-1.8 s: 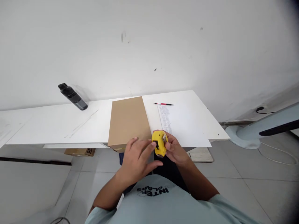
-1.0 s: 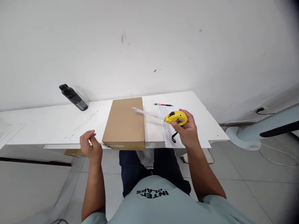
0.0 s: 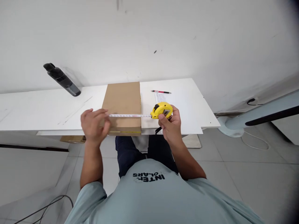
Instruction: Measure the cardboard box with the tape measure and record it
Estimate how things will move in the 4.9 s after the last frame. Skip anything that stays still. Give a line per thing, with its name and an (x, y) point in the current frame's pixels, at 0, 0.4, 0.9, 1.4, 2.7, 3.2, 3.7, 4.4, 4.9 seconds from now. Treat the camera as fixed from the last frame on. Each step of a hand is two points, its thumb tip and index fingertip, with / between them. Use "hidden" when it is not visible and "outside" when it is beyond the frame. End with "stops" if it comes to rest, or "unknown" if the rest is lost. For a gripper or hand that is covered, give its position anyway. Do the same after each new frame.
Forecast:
yellow tape measure: (163, 111) (155, 111) (153, 109) (153, 108) (167, 130) (164, 132) (162, 129) (177, 120) (169, 124)
red and black pen: (161, 92) (161, 92) (161, 92) (161, 92) (161, 92) (161, 92) (161, 92) (161, 91) (181, 70)
left hand: (108, 118)/(108, 116) (98, 115)/(102, 110) (105, 118)/(106, 113) (104, 112)/(100, 106) (160, 136)/(156, 130) (160, 138)/(156, 133) (158, 133)/(155, 131) (174, 117)/(176, 114) (167, 121)/(169, 118)
right hand: (158, 114)/(165, 108) (150, 115)/(156, 104) (148, 114)/(154, 102) (148, 113)/(154, 101) (165, 135)/(166, 123) (162, 135)/(164, 127) (174, 118)/(167, 119) (166, 93)/(166, 93) (181, 80)/(179, 82)

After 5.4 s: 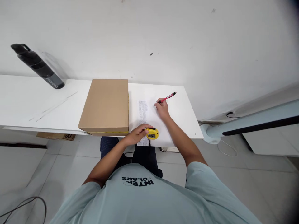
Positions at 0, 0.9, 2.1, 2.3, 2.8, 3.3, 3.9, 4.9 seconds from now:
yellow tape measure: (152, 133) (153, 134) (152, 133) (152, 133) (152, 133) (153, 135) (153, 135) (159, 149)
red and black pen: (165, 99) (157, 110) (158, 109) (157, 109) (159, 109) (159, 109) (159, 108) (160, 105)
left hand: (149, 130)/(153, 128) (150, 131)/(155, 129) (149, 131)/(155, 128) (149, 130)/(154, 128) (149, 131)/(155, 128) (149, 133)/(155, 129) (149, 133)/(155, 129) (156, 155)/(161, 150)
right hand: (155, 102)/(158, 101) (149, 109)/(149, 112) (150, 109)/(150, 112) (150, 109)/(150, 112) (150, 109)/(150, 112) (151, 109)/(150, 112) (152, 110)/(152, 112) (161, 105)/(161, 99)

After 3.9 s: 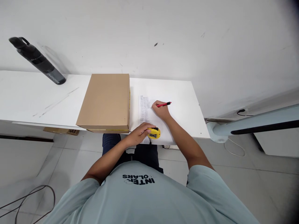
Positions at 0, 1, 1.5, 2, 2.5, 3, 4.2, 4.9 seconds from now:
yellow tape measure: (154, 133) (160, 149) (135, 161) (128, 144) (141, 131) (141, 118) (136, 139) (150, 134)
brown cardboard box with yellow tape: (106, 103) (106, 103) (106, 103) (106, 103) (106, 103) (106, 103) (106, 103) (99, 107)
red and black pen: (162, 105) (163, 102) (161, 117) stops
left hand: (150, 131)/(156, 127) (157, 154)/(162, 150) (124, 180)/(115, 170) (115, 158)/(116, 151) (72, 134)/(75, 127) (74, 126)/(79, 120) (130, 149)/(126, 149) (114, 126)/(117, 117)
right hand: (154, 106)/(154, 109) (164, 102)/(164, 96) (149, 179)/(129, 136) (129, 151)/(122, 145) (142, 137)/(143, 126) (140, 123)/(145, 110) (138, 143)/(140, 130) (153, 135)/(151, 130)

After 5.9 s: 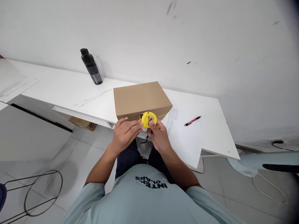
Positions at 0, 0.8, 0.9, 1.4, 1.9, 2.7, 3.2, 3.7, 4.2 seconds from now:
yellow tape measure: (148, 119) (179, 95) (178, 95) (178, 95) (178, 96) (179, 95) (178, 94) (169, 126) (160, 139)
left hand: (139, 129)/(143, 125) (115, 116)/(118, 111) (115, 116)/(118, 111) (111, 114)/(117, 110) (120, 116)/(119, 110) (119, 116)/(117, 109) (118, 116)/(117, 115) (151, 142)/(148, 141) (162, 152)/(153, 148)
right hand: (150, 120)/(148, 121) (183, 94)/(180, 93) (181, 95)/(178, 94) (181, 96)/(177, 95) (180, 96)/(177, 95) (180, 96)/(177, 93) (179, 95)/(177, 92) (173, 127)/(172, 119) (165, 140)/(160, 134)

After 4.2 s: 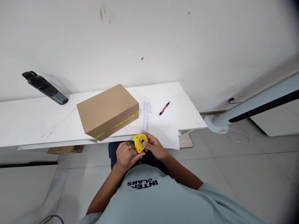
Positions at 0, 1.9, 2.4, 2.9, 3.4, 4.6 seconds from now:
yellow tape measure: (140, 142) (131, 159) (134, 148) (133, 137) (150, 110) (141, 100)
brown cardboard box with yellow tape: (108, 113) (110, 111) (116, 108) stops
left hand: (144, 154)/(136, 154) (84, 100)/(80, 99) (97, 89)/(90, 85) (130, 150)/(126, 137) (80, 134)/(73, 131) (104, 129)/(101, 121)
right hand: (142, 142)/(139, 137) (128, 158)/(126, 128) (132, 144)/(129, 124) (130, 138)/(132, 122) (148, 111)/(156, 104) (142, 104)/(145, 92)

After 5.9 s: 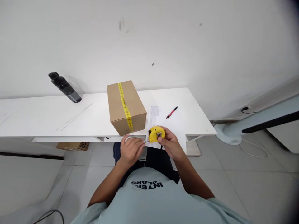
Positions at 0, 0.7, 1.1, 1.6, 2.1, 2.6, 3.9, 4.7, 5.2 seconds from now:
yellow tape measure: (156, 134) (154, 148) (147, 154) (124, 161) (122, 160) (121, 158) (122, 157) (120, 162) (120, 161)
red and black pen: (172, 112) (172, 112) (172, 111) (171, 106) (170, 112) (169, 111) hidden (170, 111) (170, 111)
left hand: (141, 143)/(142, 143) (160, 155)/(157, 140) (144, 146)/(148, 148) (123, 152)/(131, 155) (119, 152)/(124, 152) (119, 151)/(125, 153) (119, 154)/(126, 151) (120, 154)/(121, 157) (120, 154)/(121, 157)
right hand: (157, 137)/(157, 127) (160, 151)/(154, 151) (178, 108)/(173, 106) (162, 110)/(160, 109) (158, 108)/(161, 115) (157, 110)/(162, 116) unknown

